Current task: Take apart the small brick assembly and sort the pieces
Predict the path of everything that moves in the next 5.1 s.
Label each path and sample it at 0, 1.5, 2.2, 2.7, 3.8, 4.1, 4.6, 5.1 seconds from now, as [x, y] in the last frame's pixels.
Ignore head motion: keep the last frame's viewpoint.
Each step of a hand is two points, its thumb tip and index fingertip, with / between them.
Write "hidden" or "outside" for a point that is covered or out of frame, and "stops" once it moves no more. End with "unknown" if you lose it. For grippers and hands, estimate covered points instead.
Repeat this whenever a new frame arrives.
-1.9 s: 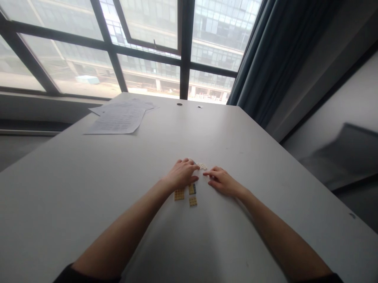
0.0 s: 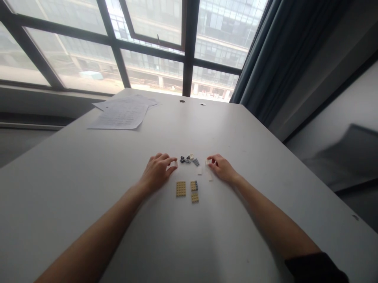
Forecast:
white studded plate: [210, 178] [210, 178] [210, 178] [202, 183] [204, 178] stops
white studded plate: [207, 162] [204, 184] [204, 184] [205, 184] hidden hidden hidden hidden
gray studded plate: [197, 162] [197, 162] [197, 162] [197, 162] [197, 159] [198, 158] [173, 168] [174, 169]
left hand: [176, 165]/[177, 160] [176, 171]/[176, 167] [175, 171]/[176, 171] [176, 171]/[174, 168] [174, 170]/[177, 167] [171, 169]/[176, 165] [162, 169]/[167, 165] [174, 173]/[173, 168]
right hand: [210, 164]/[207, 160] [213, 174]/[209, 169] [209, 182]/[205, 173] [205, 187]/[202, 179] [198, 163]/[195, 158] [199, 161]/[197, 157] [174, 173]/[172, 164] [184, 167]/[177, 168]

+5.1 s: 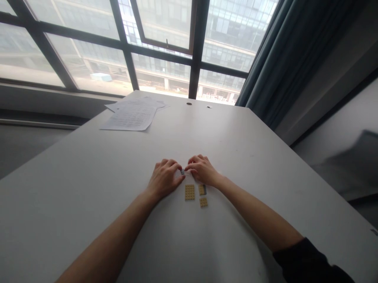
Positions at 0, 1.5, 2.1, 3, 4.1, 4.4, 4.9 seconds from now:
smooth white tile: [210, 174] [210, 174] [220, 175] [209, 171] stops
smooth white tile: hidden [187, 172] [215, 179] stops
gray studded plate: [183, 172] [183, 172] [211, 186] stops
narrow gray plate: [202, 165] [202, 165] [202, 165] [202, 165] [200, 163] [207, 178] [208, 189]
left hand: [183, 176]/[182, 171] [187, 176]/[185, 171] [215, 192]/[212, 188] [176, 168]/[175, 166] [178, 174]/[177, 173] stops
right hand: [192, 170]/[185, 171] [215, 178]/[211, 173] [228, 183]/[224, 179] [219, 186]/[216, 177] [202, 167]/[198, 162] [210, 181]/[205, 174] [211, 194]/[206, 185]

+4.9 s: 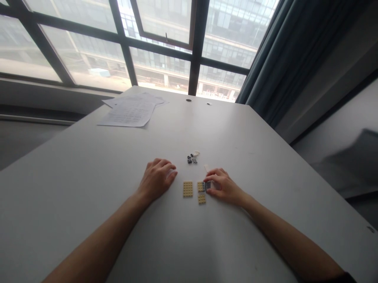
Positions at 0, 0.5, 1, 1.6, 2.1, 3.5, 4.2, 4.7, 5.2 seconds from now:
left hand: [176, 172]/[175, 171] [176, 172]/[176, 170] [176, 173]/[176, 170] [177, 172]/[176, 170] [177, 172]/[176, 171] [177, 173]/[177, 171] [177, 172]/[176, 171] [177, 173]/[176, 171] [196, 171]/[196, 165]
right hand: [209, 191]/[204, 182] [209, 192]/[205, 182] [213, 190]/[211, 179] [215, 190]/[213, 182] [219, 181]/[215, 173] [217, 189]/[213, 177] [212, 198]/[206, 192] [230, 174]/[227, 170] [226, 174]/[224, 168]

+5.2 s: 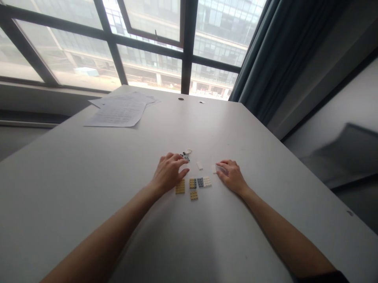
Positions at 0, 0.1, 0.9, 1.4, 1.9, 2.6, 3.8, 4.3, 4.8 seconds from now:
smooth white tile: [200, 165] [200, 165] [201, 162] [189, 164] [198, 178] [208, 196] [207, 193] stops
smooth white tile: [214, 169] [214, 169] [214, 169] [216, 173] [218, 176] [212, 195] [211, 192] stops
black bracket brick: [182, 159] [182, 159] [182, 159] [182, 159] [182, 159] [182, 159] [182, 158] [174, 165] [199, 171]
left hand: [188, 168]/[188, 163] [194, 167]/[194, 159] [204, 163]/[203, 161] [191, 167]/[192, 164] [208, 204]/[205, 197] [208, 211]/[208, 202] [180, 163]/[183, 157] [173, 165]/[175, 166] [197, 170]/[199, 172]
right hand: [218, 171]/[216, 165] [218, 171]/[215, 165] [214, 172]/[212, 166] [220, 171]/[217, 166] [224, 176]/[223, 178] [218, 200]/[212, 196] stops

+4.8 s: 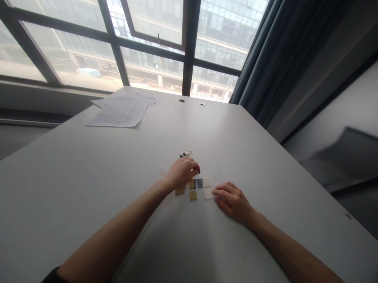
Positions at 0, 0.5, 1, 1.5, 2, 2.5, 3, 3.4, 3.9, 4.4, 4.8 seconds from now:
small gray brick: [187, 160] [187, 160] [187, 160] [187, 160] [186, 160] [186, 159] [199, 195] [200, 206] stops
small gray brick: [188, 160] [188, 160] [188, 160] [188, 160] [189, 160] [203, 162] [208, 199] [203, 206] stops
left hand: [197, 171]/[199, 173] [188, 158]/[190, 159] [184, 156]/[180, 154] [186, 160]/[185, 157] [186, 161]/[185, 159] [186, 161]/[185, 159] [199, 198]/[200, 193] [200, 211]/[202, 205] [199, 214]/[198, 214] [199, 214]/[201, 209] [198, 208]/[198, 206]
right hand: [218, 199]/[212, 194] [218, 198]/[213, 193] [213, 175]/[210, 173] [198, 174]/[196, 174] [191, 162]/[187, 158] [204, 164]/[202, 161] [213, 203]/[209, 197] [207, 209]/[203, 202] [208, 209]/[204, 207] [207, 208]/[205, 208] [209, 205]/[206, 203]

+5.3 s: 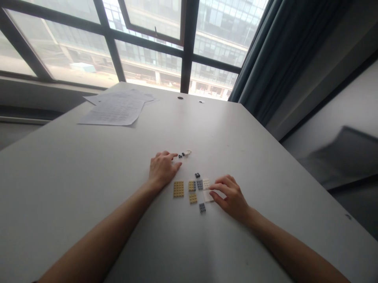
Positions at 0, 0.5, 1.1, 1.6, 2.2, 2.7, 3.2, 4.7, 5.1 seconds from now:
black bracket brick: [197, 175] [197, 175] [197, 175] [197, 175] [192, 169] [192, 168] [192, 168] [201, 175] [201, 174]
small black piece: [180, 156] [178, 160] [177, 161] [186, 167] [191, 173] stops
small black piece: [183, 154] [183, 154] [182, 158] [197, 173] [198, 173] [195, 175] stops
left hand: [180, 161]/[177, 155] [178, 163]/[179, 160] [178, 162]/[179, 162] [186, 169]/[188, 167] [191, 174]/[194, 174] [190, 174]/[191, 174] [190, 175]/[191, 177] [187, 167]/[186, 170] [186, 167]/[186, 170]
right hand: [212, 192]/[210, 190] [190, 157]/[187, 151] [184, 159]/[182, 157] [200, 176]/[198, 175] [200, 176]/[198, 174] [199, 174]/[196, 174] [198, 175]/[197, 176] [203, 172]/[202, 174] [190, 153]/[188, 150]

